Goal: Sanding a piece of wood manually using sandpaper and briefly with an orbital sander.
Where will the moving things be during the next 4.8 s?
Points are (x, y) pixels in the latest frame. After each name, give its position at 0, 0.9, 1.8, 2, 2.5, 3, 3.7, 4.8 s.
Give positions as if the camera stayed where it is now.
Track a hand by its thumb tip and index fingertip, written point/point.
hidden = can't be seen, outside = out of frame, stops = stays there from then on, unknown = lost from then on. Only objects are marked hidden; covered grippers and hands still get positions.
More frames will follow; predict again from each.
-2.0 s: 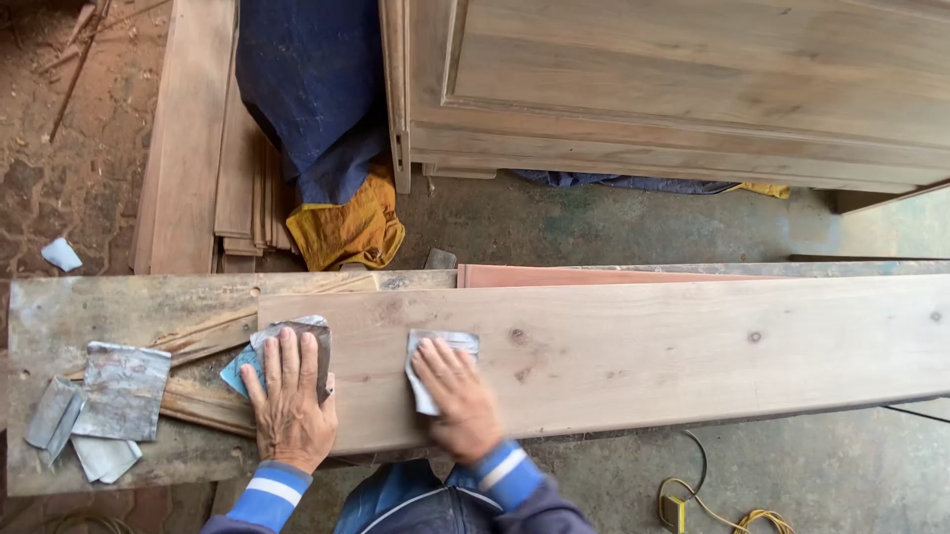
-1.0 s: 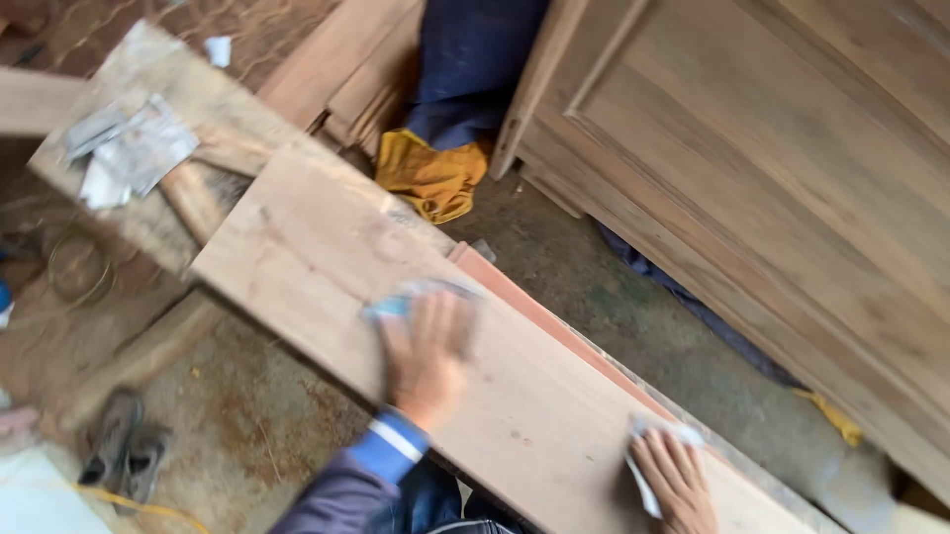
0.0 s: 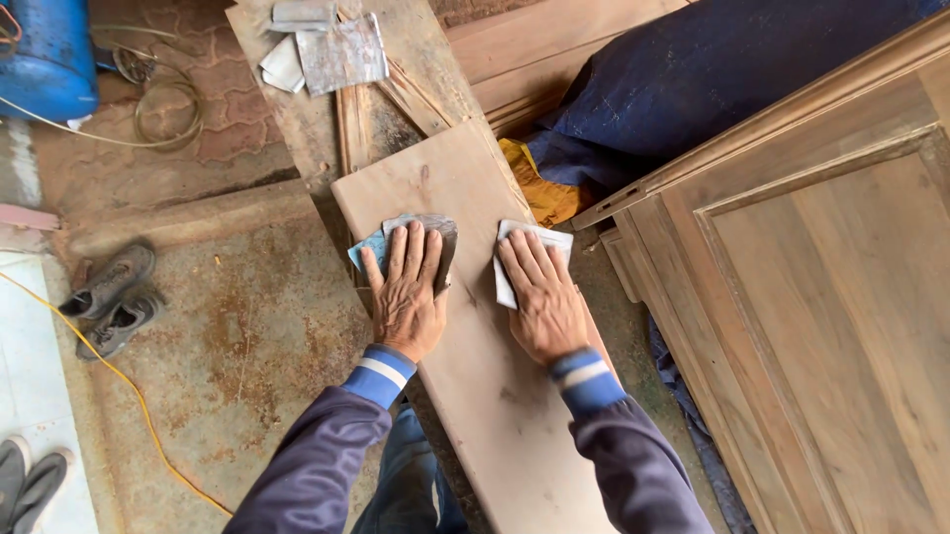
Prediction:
folded dark gray and blue sandpaper: (407, 249) (374, 258) (406, 276) (407, 279) (413, 279) (416, 262) (447, 245) (428, 242)
light gray sandpaper piece: (531, 261) (552, 346) (509, 238) (474, 164) (594, 400) (589, 441) (579, 363) (579, 411)
left hand: (447, 280)/(433, 232) (414, 273)/(380, 242) (445, 300)/(406, 261) (446, 299)/(411, 262) (456, 307)/(418, 263) (456, 300)/(439, 246) (467, 294)/(471, 230) (444, 298)/(451, 234)
right hand: (518, 318)/(510, 248) (522, 381)/(529, 326) (473, 267)/(483, 215) (441, 199)/(450, 145) (629, 407)/(599, 378) (626, 454)/(607, 428) (528, 408)/(557, 372) (554, 450)/(576, 387)

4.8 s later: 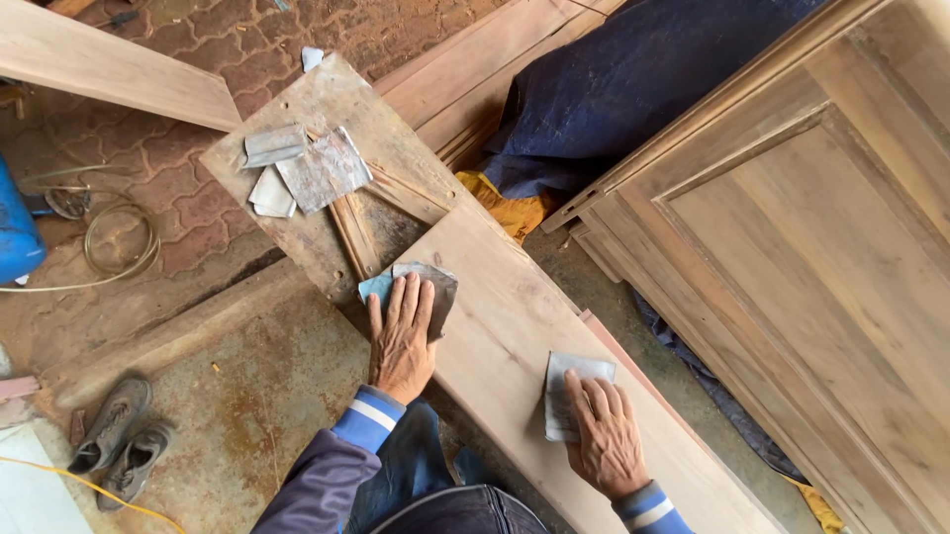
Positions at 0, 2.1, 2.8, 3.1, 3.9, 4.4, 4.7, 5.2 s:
folded dark gray and blue sandpaper: (410, 297) (516, 301) (488, 264) (372, 276) (346, 261) (344, 252) (343, 254) (355, 247)
light gray sandpaper piece: (579, 396) hidden hidden (591, 424) (486, 271) (438, 251) (476, 280) (512, 316)
left hand: (439, 338)/(428, 284) (519, 318)/(521, 275) (523, 290)/(487, 261) (413, 294)/(411, 263) (383, 279)/(351, 247) (376, 272)/(349, 244) (374, 273)/(348, 244) (378, 268)/(363, 232)

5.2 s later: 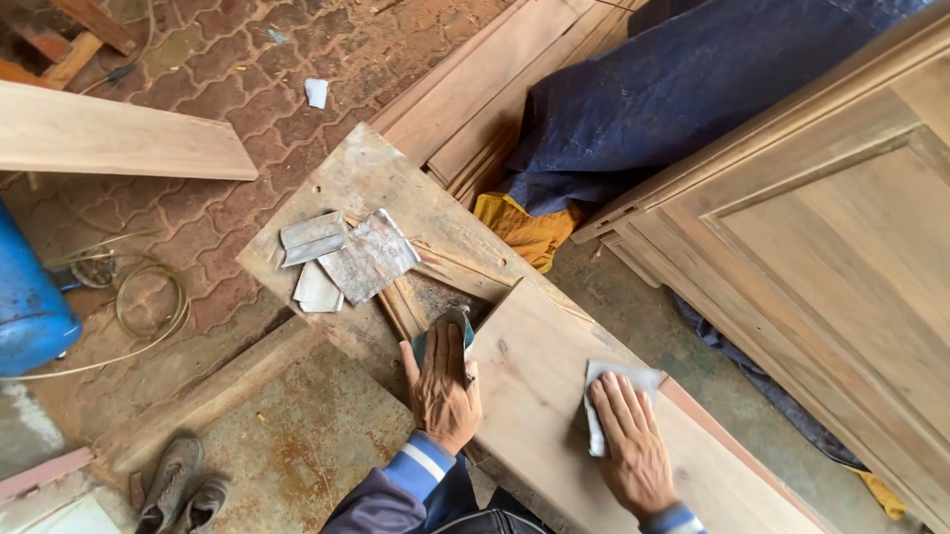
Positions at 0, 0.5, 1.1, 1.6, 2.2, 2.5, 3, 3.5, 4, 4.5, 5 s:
folded dark gray and blue sandpaper: (444, 341) (455, 340) (469, 332) (475, 332) (463, 320) (457, 317) (448, 321) (423, 336) (419, 342) (426, 359) (673, 447)
light gray sandpaper piece: (622, 402) (642, 409) (736, 477) (648, 383) (670, 449) (623, 394) (617, 405) (628, 435) (641, 485) (530, 378) outside
left hand: (471, 362)/(450, 323) (483, 367)/(463, 328) (495, 360)/(473, 318) (493, 355)/(478, 314) (485, 346)/(466, 303) (481, 346)/(460, 305) (472, 354)/(450, 311) (461, 356)/(423, 322) (461, 365)/(421, 328) (463, 375)/(433, 336) (645, 487)/(687, 441)
right hand: (589, 424)/(587, 371) (615, 428)/(613, 376) (696, 485)/(718, 446) (631, 420)/(655, 365) (648, 474)/(650, 417) (623, 434)/(620, 384) (616, 443)/(609, 394) (627, 473)/(617, 429) (630, 513)/(619, 463) (528, 421)/(517, 364) outside

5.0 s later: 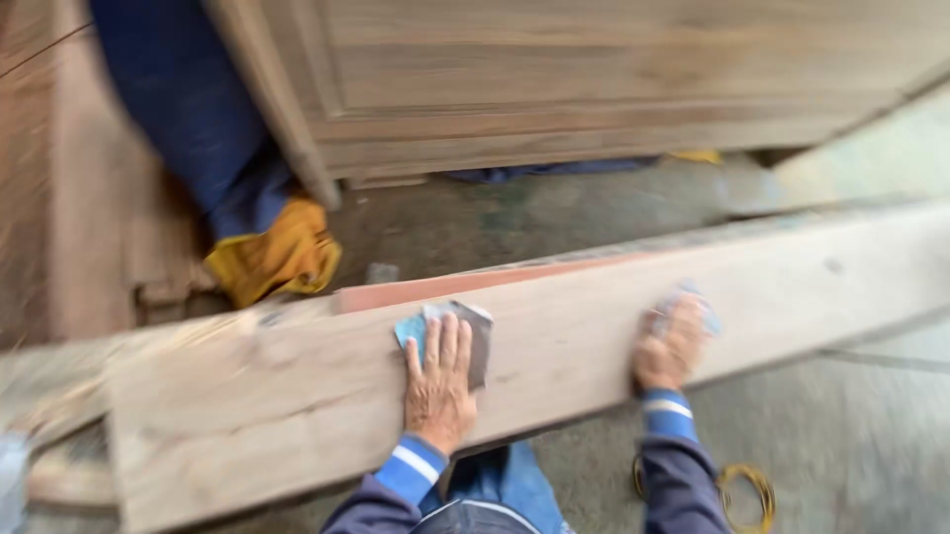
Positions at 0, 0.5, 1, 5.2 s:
folded dark gray and blue sandpaper: (445, 338) (472, 304) (495, 304) (823, 504)
light gray sandpaper piece: (681, 316) (733, 360) (680, 371) outside
left hand: (458, 383)/(444, 326) (488, 348)/(492, 301) (504, 342)/(509, 302) (855, 521)/(833, 507)
right hand: (607, 351)/(629, 314) (696, 357)/(730, 334) (661, 400)/(680, 347) outside

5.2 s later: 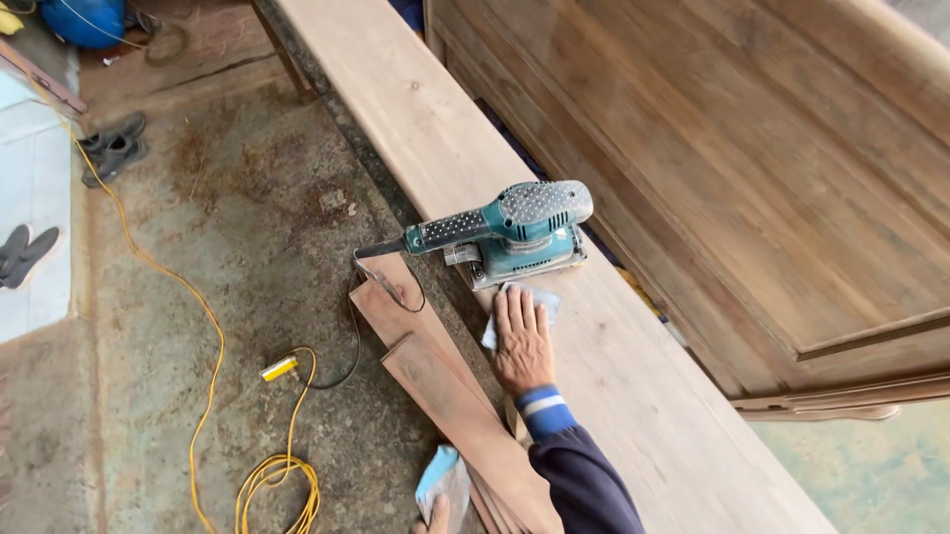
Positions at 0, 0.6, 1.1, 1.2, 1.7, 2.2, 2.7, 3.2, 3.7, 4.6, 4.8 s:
folded dark gray and blue sandpaper: (442, 487) (415, 400) (434, 332) (427, 340) (404, 366) (411, 352) (541, 329) (575, 323) (570, 321) stops
light gray sandpaper piece: (520, 314) (518, 335) (521, 352) (506, 317) (543, 361) (612, 466) (621, 466) (634, 479) (631, 389) outside (659, 453)
left hand: (438, 513)/(447, 515) (410, 412)/(414, 444) (437, 351)/(438, 333) (430, 358)/(436, 347) (406, 387)/(411, 397) (412, 373)/(416, 372) (537, 347)/(546, 311) (576, 359)/(599, 325) (569, 356)/(586, 317) (566, 347)/(582, 308) (565, 350)/(581, 312)
right hand: (503, 338)/(505, 291) (505, 363)/(498, 318) (513, 381)/(500, 336) (497, 346)/(490, 303) (533, 392)/(520, 346) (598, 491)/(583, 439) (607, 497)/(602, 445) (612, 494)/(630, 452) (609, 412)/(624, 364) (768, 510)/(814, 508) (625, 470)/(651, 424)

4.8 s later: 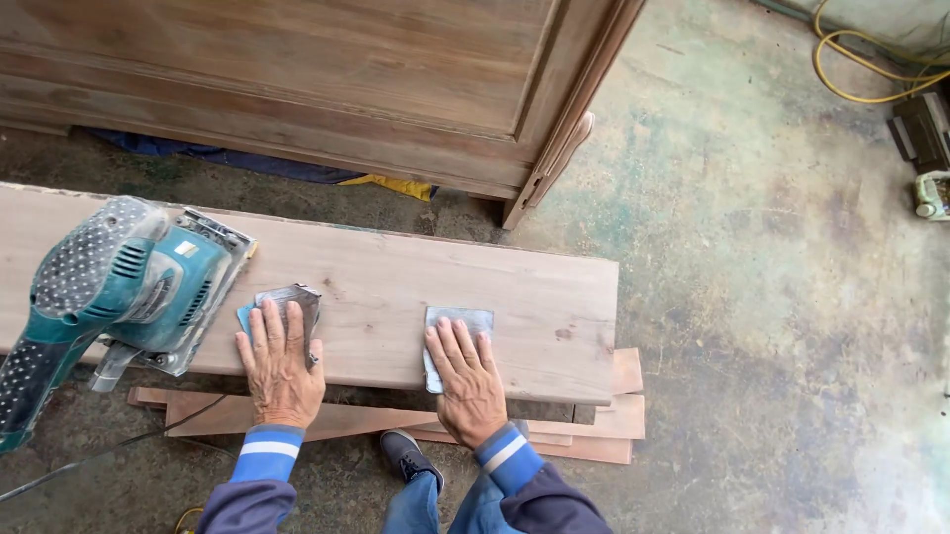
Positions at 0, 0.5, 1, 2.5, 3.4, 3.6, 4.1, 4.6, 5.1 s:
folded dark gray and blue sandpaper: (282, 319) (378, 339) (391, 527) (662, 529) (693, 522) (660, 493) outside (510, 471) (491, 465)
light gray sandpaper piece: (459, 344) (585, 385) (576, 348) (512, 429) (316, 416) (294, 444) (393, 413) (451, 347) (433, 290)
left hand: (318, 343)/(292, 302) (418, 361)/(382, 322) outside/(415, 528) outside/(649, 524) (640, 513)/(622, 502) (677, 495)/(661, 489) outside (516, 413)/(484, 460) (499, 415)/(466, 456)
right hand: (448, 382)/(432, 331) (571, 414)/(556, 373) (567, 376)/(550, 347) (488, 451)/(468, 447) (363, 412)/(358, 424) (338, 442)/(294, 467) (432, 413)/(407, 429) (491, 357)/(451, 373) (466, 308)/(426, 316)

